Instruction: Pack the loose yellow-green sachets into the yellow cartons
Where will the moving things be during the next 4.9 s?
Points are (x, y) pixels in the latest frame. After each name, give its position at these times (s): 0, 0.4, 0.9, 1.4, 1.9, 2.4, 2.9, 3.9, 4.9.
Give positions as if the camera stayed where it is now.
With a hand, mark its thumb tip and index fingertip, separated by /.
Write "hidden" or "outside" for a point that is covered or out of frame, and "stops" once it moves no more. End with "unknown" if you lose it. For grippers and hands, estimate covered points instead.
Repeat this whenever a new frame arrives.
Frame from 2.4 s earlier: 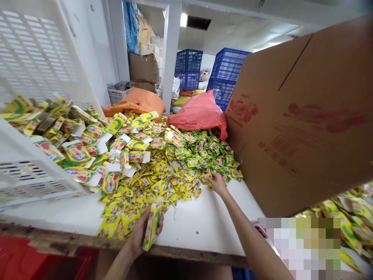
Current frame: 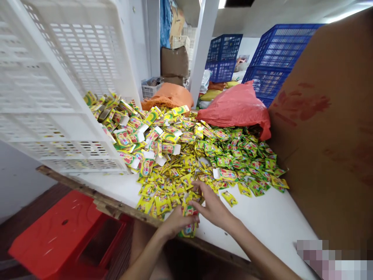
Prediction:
bunch of yellow-green sachets: (193, 198) (188, 204) (189, 205) (190, 203) (189, 204) hidden hidden hidden hidden
left hand: (200, 217)/(197, 214) (200, 219)/(196, 214) (200, 219)/(197, 209) (202, 221)/(200, 220) (200, 216)/(199, 216) (202, 223)/(201, 219) (204, 213)/(200, 201) (192, 207)/(189, 199) (190, 207)/(193, 206)
right hand: (191, 202)/(189, 187) (193, 201)/(183, 197) (192, 201)/(191, 201) (190, 198)/(191, 204) (192, 200)/(195, 201) (194, 209)/(195, 208) (207, 211)/(206, 199) (199, 207)/(197, 197) (199, 211)/(195, 208)

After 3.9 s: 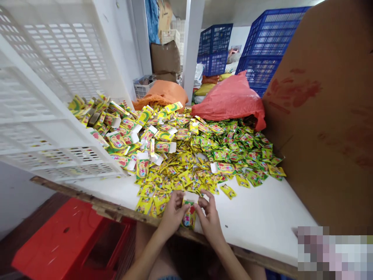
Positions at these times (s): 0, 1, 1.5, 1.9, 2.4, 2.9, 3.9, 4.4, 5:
yellow carton: (188, 213) (188, 215) (209, 222) hidden hidden hidden hidden hidden hidden
yellow carton: (142, 167) (142, 167) (142, 167) (141, 165) (146, 168) (153, 171) (165, 190) (172, 203) (173, 204)
bunch of yellow-green sachets: hidden hidden hidden hidden hidden hidden hidden (236, 194) (246, 205)
left hand: (190, 204)/(187, 196) (188, 204)/(191, 203) (182, 202)/(183, 190) (150, 172)/(142, 163) (151, 172)/(143, 165) (150, 173)/(147, 168) unknown
right hand: (197, 203)/(195, 194) (197, 207)/(194, 205) (222, 215)/(216, 210) unknown

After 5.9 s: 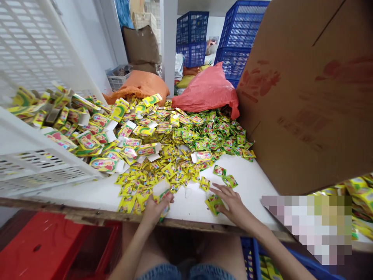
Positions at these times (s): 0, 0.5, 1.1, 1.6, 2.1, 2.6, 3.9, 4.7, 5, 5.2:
yellow carton: (163, 199) (182, 204) (182, 204) (181, 203) (183, 202) (181, 202) (178, 206) (177, 209) hidden hidden
bunch of yellow-green sachets: (214, 204) (205, 194) (186, 190) (180, 194) (184, 194) hidden hidden hidden hidden hidden
left hand: (172, 195)/(171, 193) (194, 208)/(190, 202) (193, 210)/(190, 203) (191, 211)/(189, 202) (194, 211)/(191, 204) (192, 213)/(192, 207) (180, 201)/(182, 197) (178, 205)/(182, 199) (152, 165)/(148, 150) (148, 153)/(148, 148)
right hand: (220, 207)/(211, 193) (206, 196)/(204, 193) (190, 188)/(188, 187) (181, 196)/(181, 196) (185, 195)/(182, 193) (186, 197)/(184, 192) (185, 202)/(182, 197) (187, 205)/(184, 201) unknown

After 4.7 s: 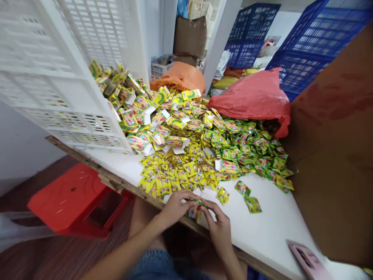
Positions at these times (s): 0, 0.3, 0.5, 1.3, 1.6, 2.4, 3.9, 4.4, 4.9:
yellow carton: (177, 142) (177, 142) (174, 142) (195, 197) (196, 196) (196, 203) (193, 205) stops
green sachet: (253, 205) (253, 205) (253, 205) (220, 200) (220, 200) (205, 188) hidden hidden hidden
yellow sachet: (223, 196) (223, 196) (223, 196) (222, 205) (223, 206) (205, 193) hidden hidden hidden
left hand: (198, 205)/(203, 200) (180, 157)/(181, 142) (178, 144)/(179, 140) (203, 202)/(200, 200) (205, 203)/(200, 202) (204, 207)/(203, 208) (198, 199)/(195, 194) (196, 194)/(198, 192) (197, 193)/(197, 192)

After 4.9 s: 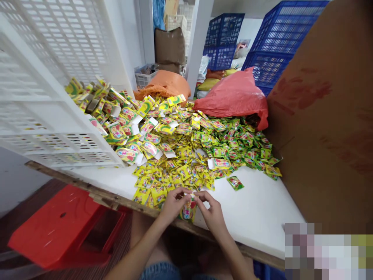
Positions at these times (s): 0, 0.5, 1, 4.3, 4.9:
yellow carton: hidden hidden hidden (211, 218) (181, 192)
green sachet with red print: (235, 183) (235, 183) (235, 183) (229, 181) (195, 170)
left hand: (191, 195)/(192, 194) (192, 193)/(192, 194) (190, 197)/(192, 193) (205, 226)/(213, 213) (192, 201)/(183, 183)
right hand: (196, 198)/(194, 196) (196, 196)/(194, 196) (196, 198)/(194, 195) (230, 181)/(233, 181) (200, 168)/(201, 167)

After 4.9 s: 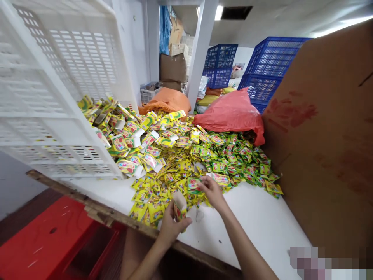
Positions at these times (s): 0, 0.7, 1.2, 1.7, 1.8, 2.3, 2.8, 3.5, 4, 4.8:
yellow carton: (180, 208) (177, 203) (171, 206) (189, 221) (188, 222) (189, 222) (189, 222) (194, 228) (195, 229) (196, 230)
green sachet with red print: (194, 184) (189, 190) (187, 190) (196, 196) (193, 196) (194, 206) (192, 208) hidden hidden hidden
left hand: (190, 218)/(182, 198) (176, 202)/(174, 192) (175, 202)/(168, 192) (197, 221)/(194, 219) (198, 223)/(194, 221) (199, 226)/(195, 221) (197, 221)/(197, 219) (197, 219)/(194, 220) (196, 217)/(200, 217) (198, 217)/(200, 215)
right hand: (199, 182)/(200, 181) (187, 192)/(187, 187) (190, 195)/(187, 187) (201, 196)/(200, 190) (194, 197)/(192, 192) (195, 212)/(189, 201) (194, 207)/(192, 205) (201, 217)/(199, 215) (202, 222)/(199, 219) (203, 216)/(202, 220)

